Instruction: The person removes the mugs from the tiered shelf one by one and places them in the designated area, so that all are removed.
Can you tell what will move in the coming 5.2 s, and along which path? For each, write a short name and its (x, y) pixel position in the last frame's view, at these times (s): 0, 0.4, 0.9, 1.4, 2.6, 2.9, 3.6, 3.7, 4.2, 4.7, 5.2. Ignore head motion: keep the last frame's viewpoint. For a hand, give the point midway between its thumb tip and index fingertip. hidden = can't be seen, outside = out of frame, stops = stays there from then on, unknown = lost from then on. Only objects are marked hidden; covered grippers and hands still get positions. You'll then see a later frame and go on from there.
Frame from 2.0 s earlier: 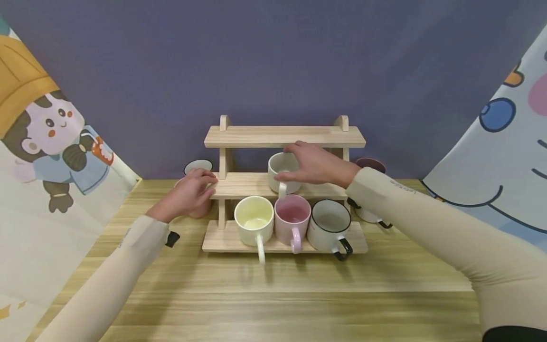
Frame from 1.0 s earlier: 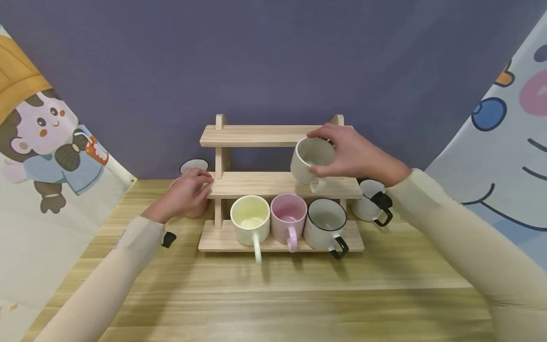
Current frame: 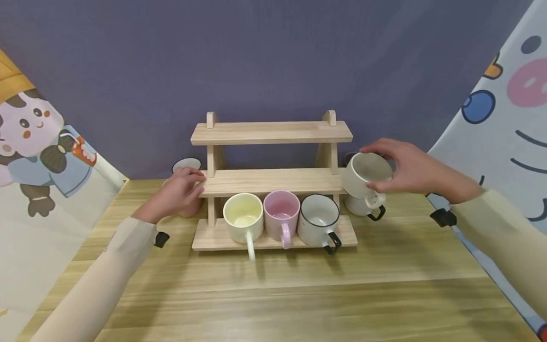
off-white ceramic mug: (367, 177) (386, 192) (377, 218) (379, 221) (378, 228) (375, 223) stops
right hand: (368, 168) (387, 185) (379, 214) (378, 217) (379, 224) (381, 223) (380, 221) (376, 216) (346, 178) (341, 178) (342, 178)

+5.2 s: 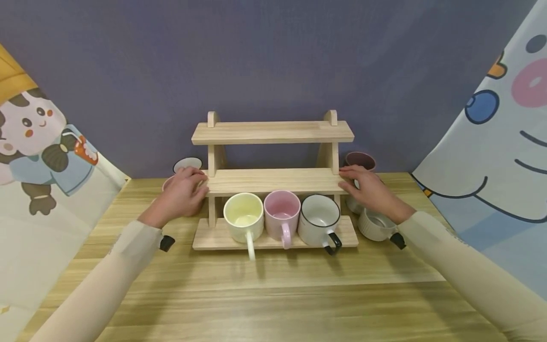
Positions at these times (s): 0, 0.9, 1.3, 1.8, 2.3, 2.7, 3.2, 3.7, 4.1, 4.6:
pale yellow mug: (244, 218) (245, 217) (245, 217) (242, 219) (222, 222) (206, 228) (175, 233) (161, 237) (166, 236) (171, 231)
left hand: (208, 183) (249, 215) (250, 217) (245, 218) (225, 220) (210, 226) (176, 227) (161, 230) (166, 230) (171, 227)

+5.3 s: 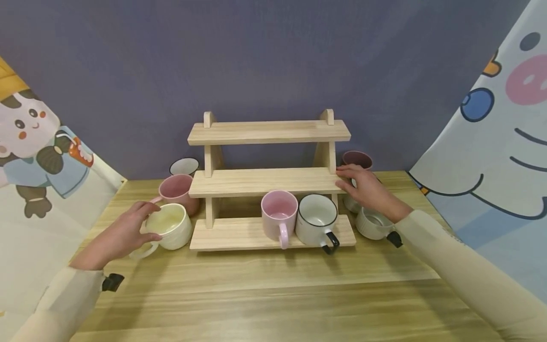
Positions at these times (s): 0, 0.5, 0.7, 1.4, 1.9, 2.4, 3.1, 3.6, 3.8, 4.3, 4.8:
light pink mug: (279, 215) (279, 215) (279, 215) (279, 215) (279, 215) (279, 215) (279, 215) (268, 215) (262, 214) (239, 218) (213, 224)
left hand: (159, 225) (163, 223) (173, 218) (211, 212) (238, 211) (276, 212) (286, 208) (272, 208) (266, 209) (242, 212) (213, 217)

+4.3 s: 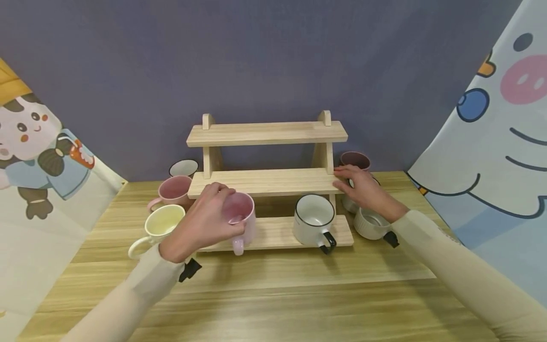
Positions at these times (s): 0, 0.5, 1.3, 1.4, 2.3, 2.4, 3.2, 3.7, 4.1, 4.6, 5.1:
light pink mug: (237, 219) (211, 224) (169, 251) (164, 255) (162, 265) (162, 266) (158, 264) stops
left hand: (240, 212) (211, 217) (166, 243) (162, 247) (162, 264) (163, 263) (148, 263) (147, 260) (150, 250) (179, 214) (193, 196)

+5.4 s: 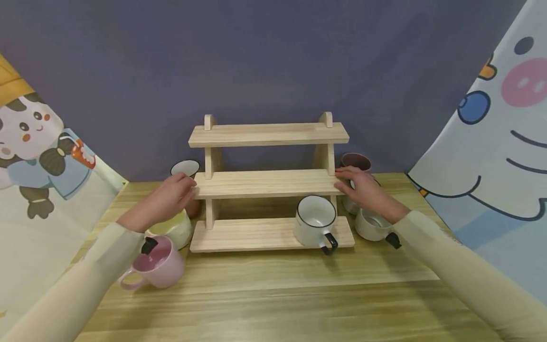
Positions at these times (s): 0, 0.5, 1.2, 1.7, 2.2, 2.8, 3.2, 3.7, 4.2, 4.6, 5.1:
large white mug with black rim and handle: (315, 221) (315, 221) (315, 221) (314, 222) (315, 224) (337, 238) (367, 252) (379, 255) (378, 253) stops
right hand: (338, 179) (339, 180) (327, 194) (311, 215) (313, 216) (336, 231) (367, 245) (380, 248) (379, 248) (379, 248) (383, 249)

